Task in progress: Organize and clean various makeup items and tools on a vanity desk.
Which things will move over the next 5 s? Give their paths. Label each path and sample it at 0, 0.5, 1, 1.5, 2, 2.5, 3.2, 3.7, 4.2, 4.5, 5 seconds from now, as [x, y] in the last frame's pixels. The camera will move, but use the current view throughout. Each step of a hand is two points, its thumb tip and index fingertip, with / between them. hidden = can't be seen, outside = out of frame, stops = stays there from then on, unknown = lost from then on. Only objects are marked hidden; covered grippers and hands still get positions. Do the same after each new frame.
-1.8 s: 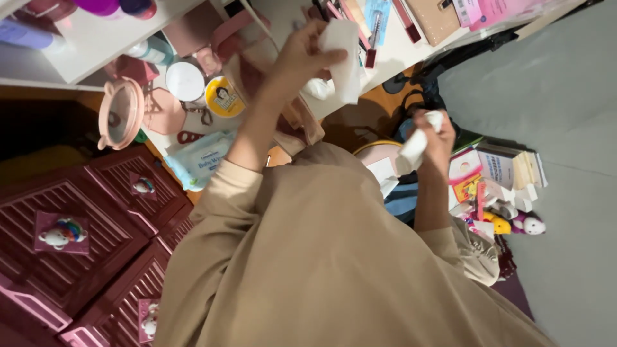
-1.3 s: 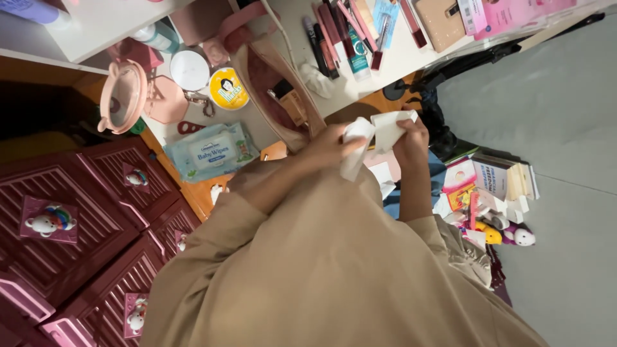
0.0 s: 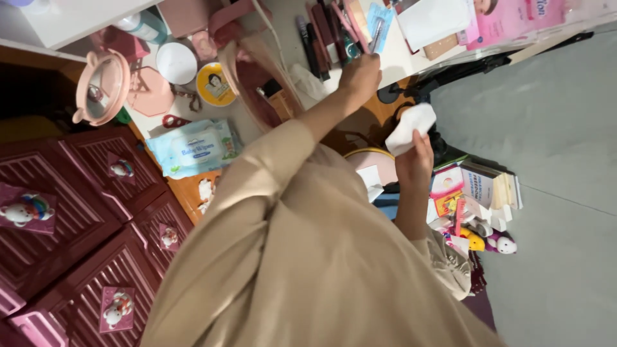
crumpled white wet wipe: [410, 129] [429, 127] [391, 122] [336, 176] [315, 197] [273, 229] [263, 275] [291, 250] [321, 210] [304, 251] [333, 176]
dark red lip gloss with clear cap: [375, 38] [381, 36] [386, 79] [376, 108] [360, 120] [360, 111] [343, 97] [352, 104] [359, 110] [360, 111] [302, 91]
left hand: [377, 70]/[372, 66] [375, 47]/[369, 51] [372, 103]/[361, 96] [357, 137]/[354, 116] [346, 148]/[340, 128] [345, 147]/[337, 124] [346, 62]/[348, 52] [351, 73]/[358, 57] [357, 96]/[359, 73] [358, 95]/[363, 69] [283, 65]/[290, 51]
right hand: [417, 132]/[414, 120] [420, 146]/[422, 138] [409, 107]/[405, 97] [384, 108]/[378, 104] [377, 107]/[371, 101] [371, 109]/[361, 107] [347, 141]/[344, 128] [366, 127]/[353, 116] [372, 120]/[366, 112] [371, 133]/[360, 125] [358, 124]/[359, 116]

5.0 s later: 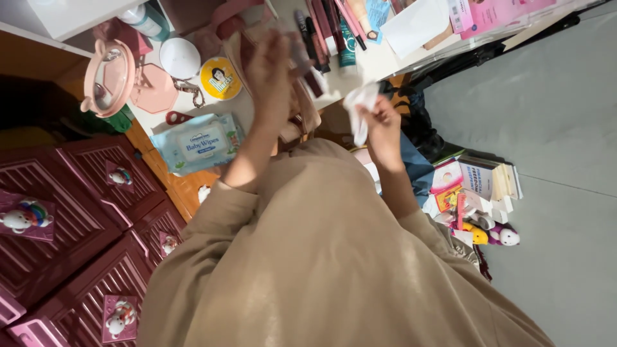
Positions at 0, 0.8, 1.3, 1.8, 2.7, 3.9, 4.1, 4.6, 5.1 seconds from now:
flat white dry tissue: [415, 26] [429, 10] [371, 108] [387, 99] [365, 100] [346, 146] [339, 143] [336, 146] [326, 139]
crumpled white wet wipe: [361, 108] [341, 54] stops
dark red lip gloss with clear cap: [307, 69] [324, 79] [374, 76] [381, 84] [383, 72] [336, 95] [345, 104] [331, 113] [307, 104]
left hand: [287, 44]/[293, 32] [326, 85]/[319, 58] [371, 95]/[368, 60] [371, 107]/[373, 85] [353, 116]/[356, 94] [332, 64]/[333, 45] [342, 78]/[342, 60] [318, 82]/[322, 71] [313, 105]/[303, 100]
right hand: [360, 107]/[360, 99] [411, 43]/[414, 49] [375, 94]/[377, 70] [392, 85]/[388, 67] [384, 88]/[377, 80] [352, 125]/[346, 114] [349, 120]/[349, 112] [344, 124]/[333, 127] [332, 118]/[328, 124]

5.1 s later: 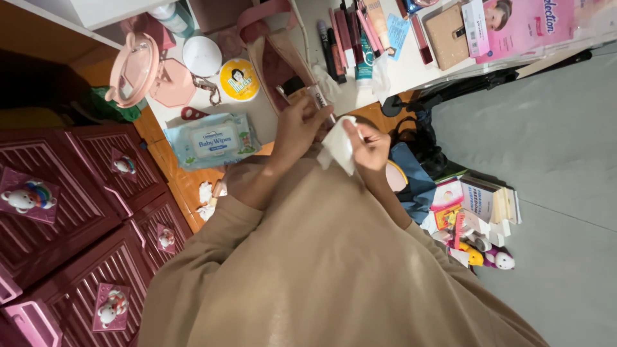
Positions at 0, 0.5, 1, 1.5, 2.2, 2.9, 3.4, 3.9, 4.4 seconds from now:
flat white dry tissue: [340, 145] [398, 94] [395, 72] [395, 72] [409, 81] [417, 50] stops
crumpled white wet wipe: [380, 74] [380, 74] [380, 74] [380, 74] [380, 74] [380, 74] [380, 74] [380, 74] [382, 50]
dark red lip gloss with clear cap: [325, 110] [317, 135] hidden hidden hidden hidden hidden hidden hidden
beige BLUR cosmetic tube: [378, 22] [378, 22] [378, 22] [397, 11] [349, 70] [325, 63] [337, 66] [326, 77] [357, 75]
left hand: [331, 111]/[321, 105] [323, 124]/[309, 100] [293, 86]/[292, 85] [340, 75]/[336, 59] [352, 86]/[354, 74] [328, 68]/[330, 66] [338, 72]/[339, 68] [323, 71]/[332, 74] [355, 102]/[344, 81]
right hand: [347, 125]/[343, 131] [413, 83]/[410, 81] [389, 37]/[397, 39] [400, 45]/[401, 48] [420, 80]/[435, 69] [384, 77]/[391, 73] [353, 105]/[347, 113] [383, 75]/[393, 65] [381, 98]/[385, 85]

